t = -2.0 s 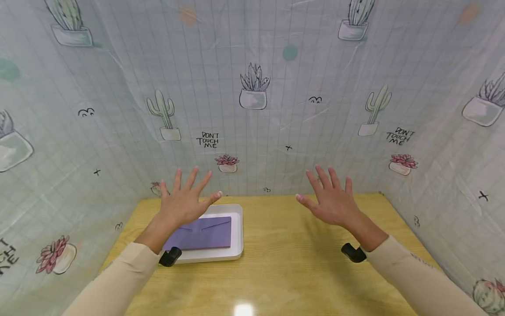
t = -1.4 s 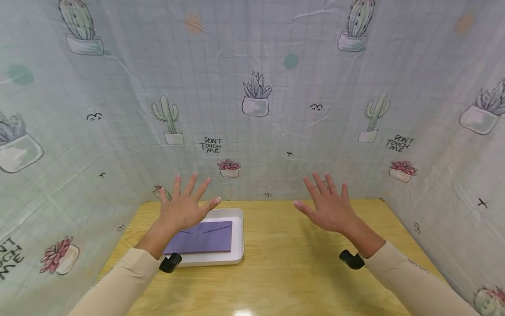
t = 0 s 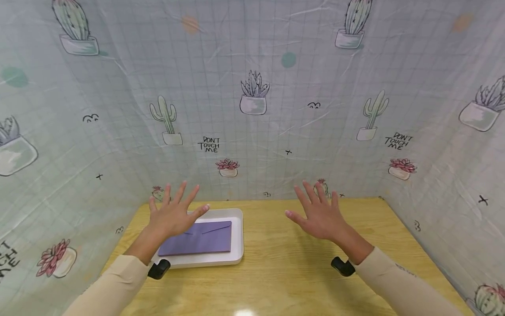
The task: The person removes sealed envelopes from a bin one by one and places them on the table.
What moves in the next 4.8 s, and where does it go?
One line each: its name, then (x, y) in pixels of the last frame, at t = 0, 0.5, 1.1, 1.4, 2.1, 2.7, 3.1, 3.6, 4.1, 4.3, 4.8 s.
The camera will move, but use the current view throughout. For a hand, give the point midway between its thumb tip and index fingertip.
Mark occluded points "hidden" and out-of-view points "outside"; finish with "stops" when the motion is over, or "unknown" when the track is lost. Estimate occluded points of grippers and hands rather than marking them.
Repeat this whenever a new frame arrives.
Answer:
right hand: (291, 200) (287, 201) (279, 203) (276, 204) unknown

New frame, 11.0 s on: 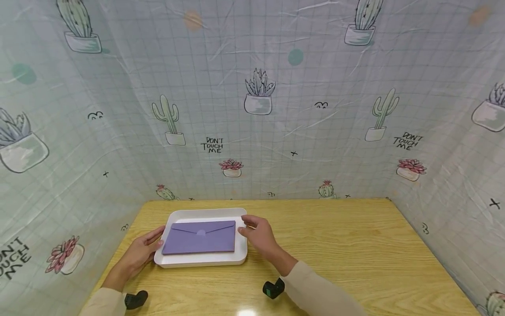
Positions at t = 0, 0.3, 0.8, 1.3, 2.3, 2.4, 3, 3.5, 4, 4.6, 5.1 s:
purple envelope: (201, 237) (201, 237) (201, 237) (201, 238) (200, 234) (200, 233) (199, 231) (199, 233) (201, 231) (207, 229) (213, 226)
right hand: (238, 224) (235, 225) (229, 227) (226, 225) (230, 224) (230, 224) (225, 228) (226, 230) (230, 228) (237, 224) (243, 221)

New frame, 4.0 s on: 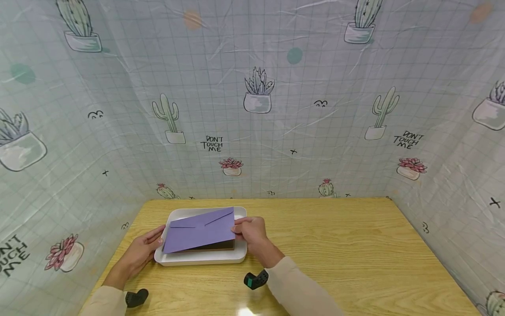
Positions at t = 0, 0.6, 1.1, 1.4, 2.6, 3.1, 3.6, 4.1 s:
purple envelope: (200, 230) (207, 227) (212, 225) (218, 223) (232, 218) (236, 218) (243, 218) (249, 215)
right hand: (230, 227) (236, 223) (243, 220) (248, 218) (262, 216) (267, 216) (273, 217) (279, 215)

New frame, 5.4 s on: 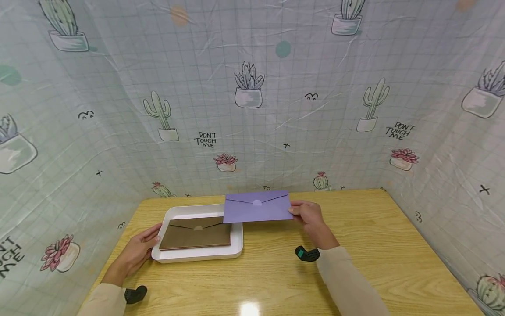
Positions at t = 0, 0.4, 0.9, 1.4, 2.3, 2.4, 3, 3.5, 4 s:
purple envelope: (258, 206) (261, 206) (269, 206) (276, 205) (288, 205) (289, 206) (296, 205) (303, 204) (309, 201)
right hand: (288, 207) (292, 207) (299, 205) (305, 205) (315, 203) (316, 203) (323, 201) (330, 200) (338, 200)

